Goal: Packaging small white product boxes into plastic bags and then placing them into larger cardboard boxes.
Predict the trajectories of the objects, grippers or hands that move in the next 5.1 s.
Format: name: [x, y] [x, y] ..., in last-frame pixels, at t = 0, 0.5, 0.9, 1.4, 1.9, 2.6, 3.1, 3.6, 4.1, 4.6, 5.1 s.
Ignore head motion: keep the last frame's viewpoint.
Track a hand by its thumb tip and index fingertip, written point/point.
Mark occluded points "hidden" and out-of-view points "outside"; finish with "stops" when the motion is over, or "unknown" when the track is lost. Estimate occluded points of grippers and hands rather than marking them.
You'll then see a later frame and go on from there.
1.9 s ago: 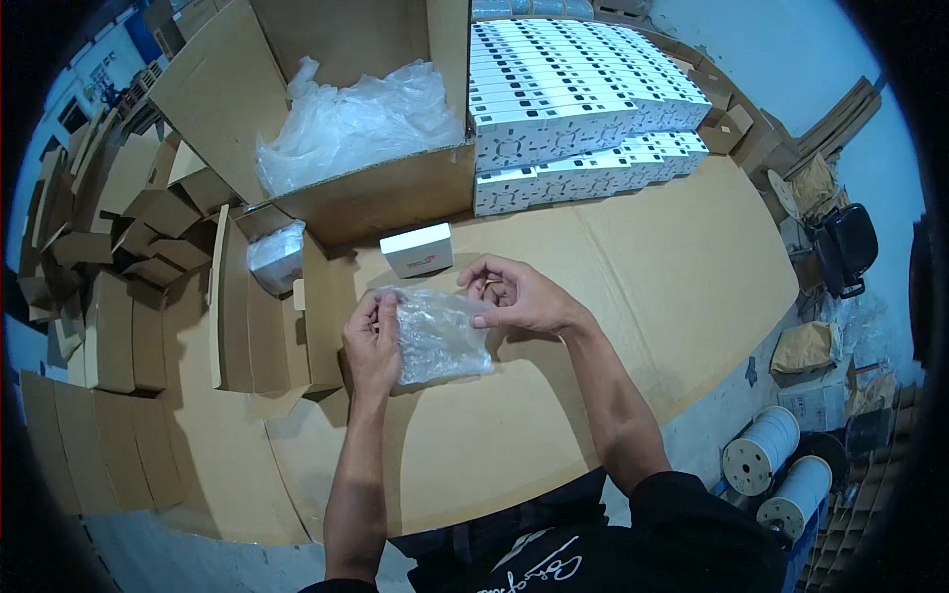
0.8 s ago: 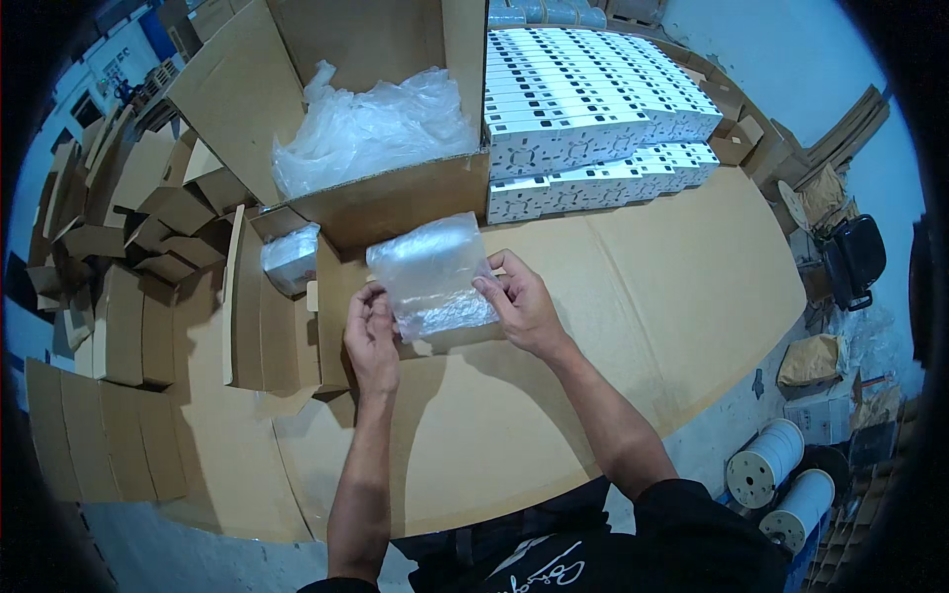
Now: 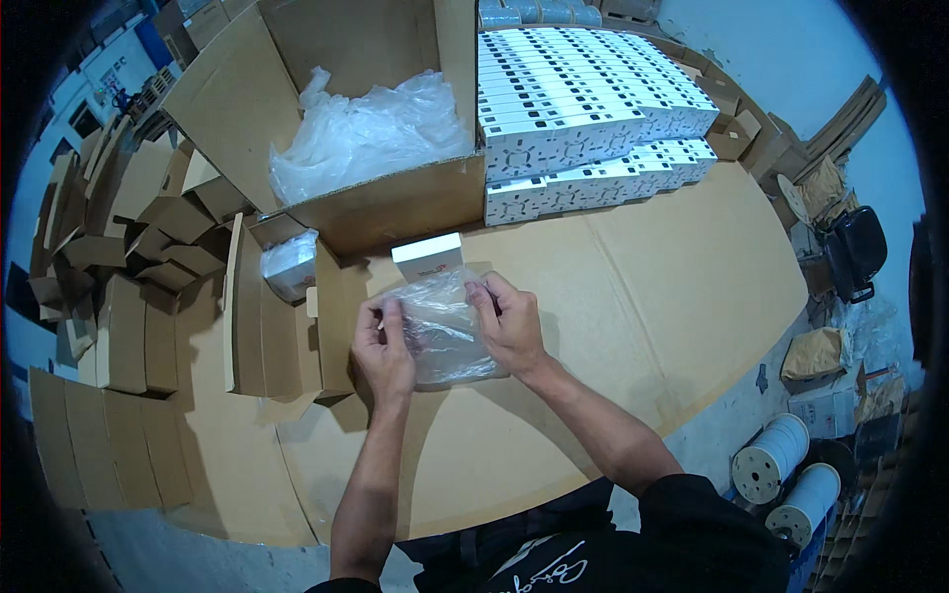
small white product box: [427, 256] [427, 256] [427, 256] [427, 256] [427, 256] [427, 256] [443, 244] [450, 219] [440, 259] [434, 291] [423, 286]
clear plastic bag: [442, 329] [454, 329] [451, 331] [445, 330] [442, 323] [445, 315] [439, 320] [440, 319] [434, 321] [441, 320] [428, 306]
left hand: [390, 299]/[399, 303] [461, 332]/[439, 312] [461, 331]/[445, 311] [457, 329]/[436, 306] [467, 348]/[444, 302] [453, 354]/[430, 308] [451, 362]/[428, 311] [447, 358]/[427, 313] [441, 349]/[416, 304] [442, 328]/[426, 302] [413, 293]/[407, 286]
right hand: [472, 284]/[475, 296] [487, 269]/[483, 279] [457, 303]/[453, 278] [461, 320]/[463, 309] [451, 329]/[439, 314] [469, 255]/[455, 221] [469, 250]/[465, 220] [489, 233]/[503, 219] [473, 248]/[482, 235] [461, 267]/[468, 251] [442, 276]/[441, 276]

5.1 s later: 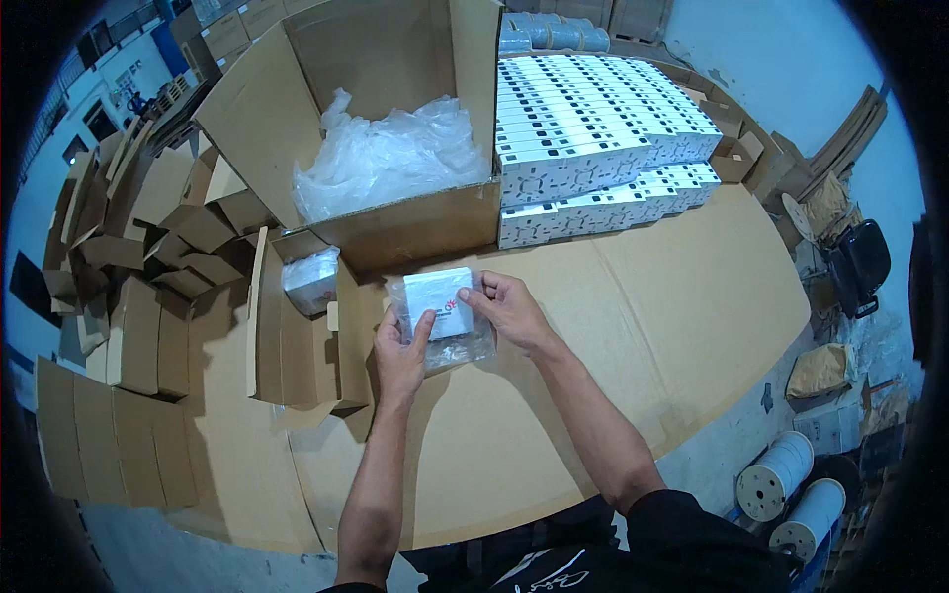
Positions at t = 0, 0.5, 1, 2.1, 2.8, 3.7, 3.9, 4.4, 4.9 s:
small white product box: [440, 304] [447, 325] [447, 315] [452, 317] [459, 314] [448, 317] [436, 299] [316, 267] [312, 278]
clear plastic bag: [443, 323] [446, 319] [445, 309] [449, 311] [457, 311] [451, 315] [437, 298] [317, 266] [313, 276]
left hand: [430, 311]/[424, 304] [409, 304]/[418, 297] [409, 299]/[416, 289] [422, 305]/[412, 318] [444, 324]/[444, 308] [450, 331]/[433, 307] [441, 365]/[406, 333] [450, 449]/[441, 430] [450, 446]/[443, 432]
right hand: [458, 295]/[456, 295] [466, 280]/[454, 279] [468, 278]/[454, 274] [482, 315]/[468, 292] [473, 313]/[461, 295] [478, 314]/[472, 300] [468, 296]/[460, 280] [363, 266]/[357, 244] [348, 274]/[341, 256]

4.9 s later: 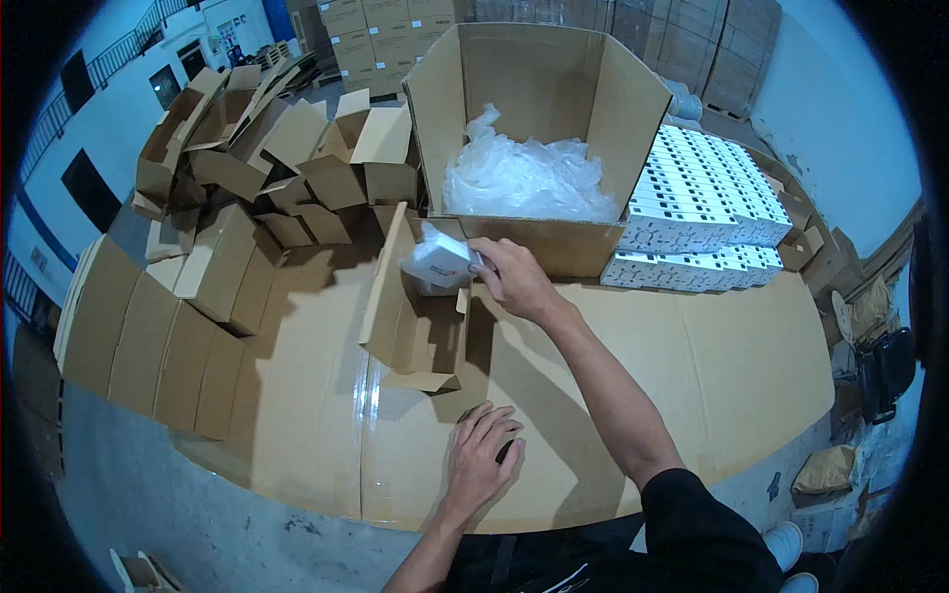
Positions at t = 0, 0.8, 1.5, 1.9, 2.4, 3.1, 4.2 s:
small white product box: hidden hidden [711, 234] [711, 234] [719, 233] [711, 258] [551, 288]
left hand: [519, 444]/[517, 429] [519, 443]/[516, 428] [527, 417]/[521, 381] [534, 329]/[533, 308] [533, 318]/[532, 299] [533, 318]/[533, 301] [525, 307]/[519, 288]
right hand: [475, 268]/[472, 251] [459, 276]/[447, 262] [462, 278]/[454, 249] [624, 290]/[620, 282] [713, 245]/[720, 219] [720, 272]/[723, 251] [565, 311]/[576, 288]

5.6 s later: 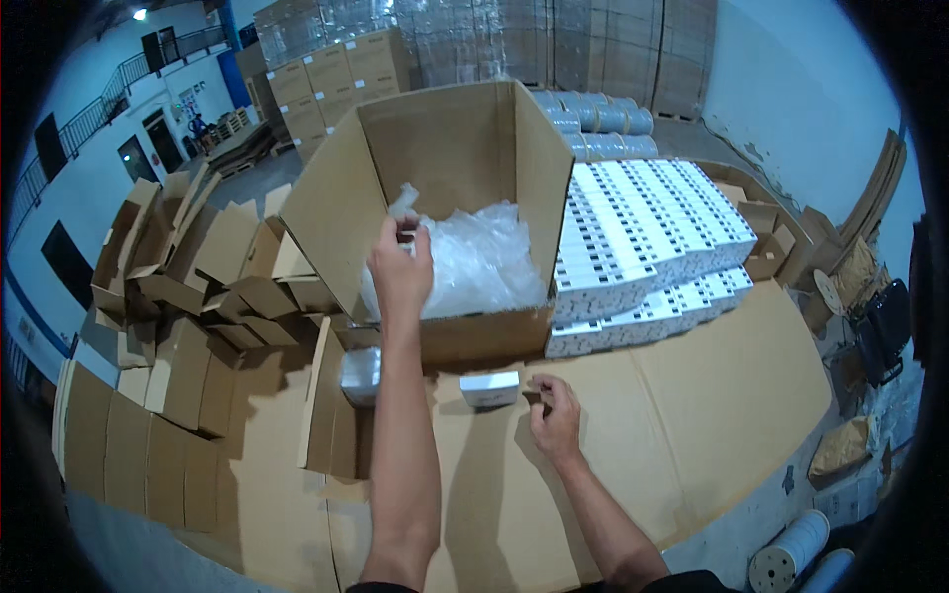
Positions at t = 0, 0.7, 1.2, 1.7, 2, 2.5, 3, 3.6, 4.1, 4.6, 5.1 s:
clear plastic bag: hidden [410, 219] [432, 155] [476, 414] [487, 441] [482, 442] [469, 453] [489, 456] [508, 443] [521, 438] [502, 442]
left hand: [417, 231]/[410, 224] [440, 234]/[425, 221] [421, 172]/[409, 175] [466, 419]/[462, 412] [475, 442]/[475, 442] [454, 433]/[460, 442] [429, 424]/[440, 429] [444, 430]/[451, 433] [488, 451]/[480, 444] [467, 456]/[459, 429] [474, 445]/[477, 444]
right hand: [541, 405]/[536, 382] [535, 404]/[530, 385] [533, 400]/[530, 384] [546, 410]/[536, 406] [514, 434]/[515, 427] [513, 431]/[515, 438] [505, 448]/[512, 455] [516, 430]/[513, 436] [538, 420]/[539, 432] [549, 413]/[544, 424] [539, 440]/[540, 402]

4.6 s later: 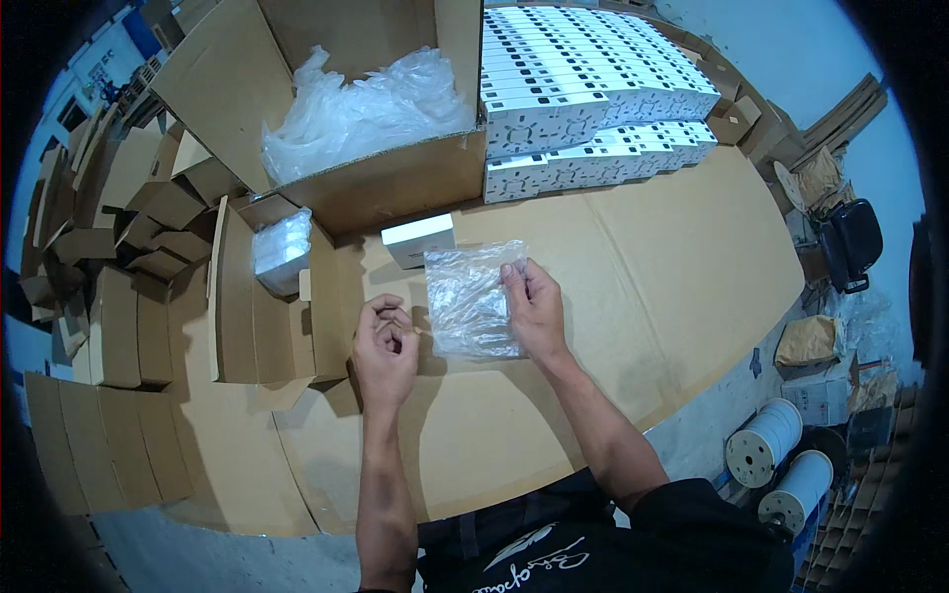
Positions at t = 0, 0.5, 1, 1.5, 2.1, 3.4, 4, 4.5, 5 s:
small white product box: [418, 240] [418, 240] [418, 240] [418, 240] [418, 240] [433, 224] [433, 226] [431, 267] [419, 258]
clear plastic bag: [474, 301] [452, 306] [442, 331] [448, 324] [434, 324] [432, 306] [426, 309] [432, 312] [420, 284]
left hand: [416, 331]/[402, 299] [420, 314]/[424, 314] [375, 300]/[381, 293] [443, 327]/[429, 310] [440, 320]/[419, 304] [444, 333]/[417, 303] [441, 331]/[413, 302] [442, 330]/[414, 300] [403, 276]/[402, 272]
right hand: [503, 268]/[500, 283] [495, 298]/[490, 253] [458, 299]/[454, 300] [482, 272]/[485, 251] [441, 317]/[435, 304] [458, 234]/[456, 205] [470, 223]/[479, 210] [459, 241]/[466, 230] [446, 244]/[444, 235]

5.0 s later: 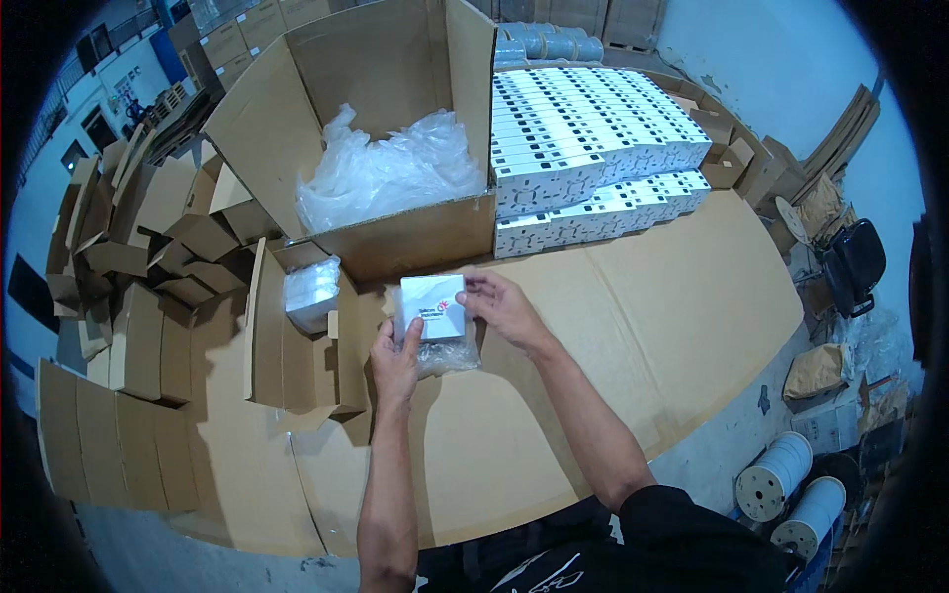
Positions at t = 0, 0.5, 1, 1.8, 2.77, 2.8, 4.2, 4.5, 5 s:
small white product box: [434, 307] [438, 318] [440, 333] [442, 331] [444, 328] [444, 328] [363, 269] [328, 281] [326, 300]
clear plastic bag: [434, 331] [436, 321] [439, 330] [438, 328] [437, 328] [438, 328] [351, 272] [317, 284] [316, 303]
left hand: [420, 322]/[419, 319] [416, 313]/[414, 306] [401, 311]/[414, 307] [425, 326]/[423, 320] [412, 316]/[396, 309] [414, 319]/[401, 311] [436, 444]/[399, 405] [428, 463]/[402, 431] [431, 463]/[409, 434]
right hand: [459, 295]/[457, 286] [454, 293]/[446, 289] [459, 295]/[443, 293] [454, 320]/[445, 312] [457, 328]/[450, 310] [457, 327]/[450, 310] [399, 283]/[391, 259] [355, 286]/[348, 265] [337, 301]/[331, 288]

